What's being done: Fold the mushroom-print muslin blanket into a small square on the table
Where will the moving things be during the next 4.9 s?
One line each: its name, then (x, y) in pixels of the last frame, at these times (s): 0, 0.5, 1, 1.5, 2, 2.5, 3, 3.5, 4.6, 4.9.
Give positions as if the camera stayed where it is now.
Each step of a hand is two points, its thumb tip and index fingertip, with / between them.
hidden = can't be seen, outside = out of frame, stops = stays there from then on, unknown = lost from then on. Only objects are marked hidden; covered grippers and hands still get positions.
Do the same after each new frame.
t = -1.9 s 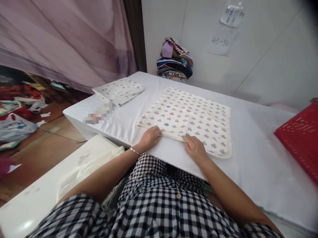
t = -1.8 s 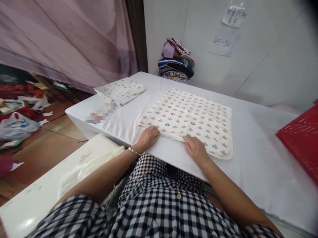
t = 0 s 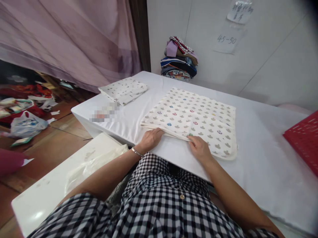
right hand: (191, 141)/(187, 137) (191, 142)/(186, 137) (191, 142)/(187, 138) (191, 142)/(187, 138) (191, 141)/(187, 138) (191, 141)/(187, 138) (191, 141)/(186, 138) (191, 141)/(187, 138) (190, 143)/(184, 139) (199, 146)/(192, 141)

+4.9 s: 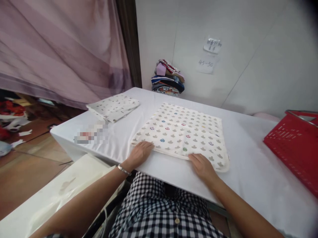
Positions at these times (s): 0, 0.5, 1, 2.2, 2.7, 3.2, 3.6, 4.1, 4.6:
white mushroom-print muslin blanket: (186, 132) (185, 128) (195, 98) (188, 123) (187, 123) (188, 123) (188, 123) (185, 123) (185, 123)
left hand: (151, 149)/(155, 148) (141, 146)/(147, 143) (166, 71)/(164, 72) (148, 134)/(153, 133) (142, 135)/(142, 130) (143, 133)/(143, 130) stops
right hand: (195, 160)/(187, 156) (212, 167)/(206, 161) (239, 90)/(243, 91) (216, 156)/(211, 155) (183, 150)/(178, 145) (155, 138)/(154, 139) (148, 133)/(148, 135) (148, 131)/(147, 133) (148, 134)/(146, 134)

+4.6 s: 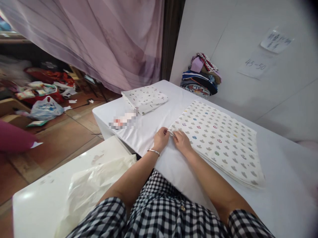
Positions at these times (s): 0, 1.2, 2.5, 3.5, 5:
left hand: (168, 132)/(168, 131) (167, 132)/(170, 130) (172, 134)/(169, 126) (177, 135)/(177, 137) (177, 137)/(176, 139)
right hand: (174, 136)/(171, 134) (178, 140)/(176, 139) (179, 138)/(178, 139) stops

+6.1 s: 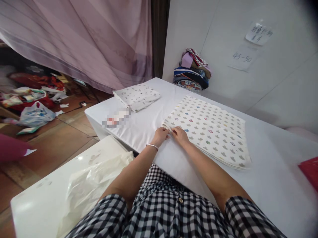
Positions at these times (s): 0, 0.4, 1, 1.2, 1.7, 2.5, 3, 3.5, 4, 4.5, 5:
left hand: (169, 131)/(169, 132) (170, 132)/(170, 133) (169, 130)/(169, 131) (169, 131)/(168, 131) (168, 131)/(167, 130) (168, 130)/(166, 129) stops
right hand: (172, 132)/(171, 133) (172, 132)/(171, 133) (183, 139)/(179, 139) (193, 144)/(189, 143) (197, 145)/(194, 145) (195, 142)/(193, 144) (194, 143)/(192, 144) (195, 143)/(191, 144) (193, 144)/(191, 143) (195, 141)/(193, 142) (192, 141)/(191, 141)

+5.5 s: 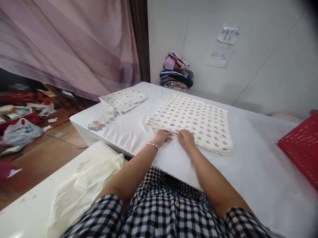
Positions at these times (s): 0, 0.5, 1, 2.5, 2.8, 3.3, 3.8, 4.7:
left hand: (173, 135)/(172, 133) (177, 134)/(178, 134) (176, 135)/(175, 136) (148, 125)/(145, 122) (166, 130)/(167, 127) (174, 138)/(177, 137) (183, 141)/(184, 141) (186, 139)/(184, 141)
right hand: (179, 134)/(178, 134) (180, 133)/(178, 133) (179, 137)/(176, 134) (177, 138)/(174, 137) (177, 138)/(174, 136) (205, 149)/(202, 147) (201, 146)/(198, 146) (203, 146)/(198, 144)

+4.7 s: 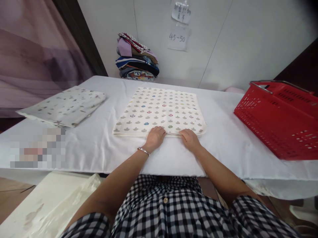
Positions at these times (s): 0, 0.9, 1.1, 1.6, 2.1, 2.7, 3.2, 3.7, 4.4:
left hand: (165, 133)/(165, 135) (165, 134)/(166, 135) (165, 134)/(166, 135) (165, 134)/(165, 136) (166, 137)/(166, 135) (166, 134)/(166, 135) (170, 137)/(171, 138) (172, 134)/(173, 136) (171, 135)/(173, 137)

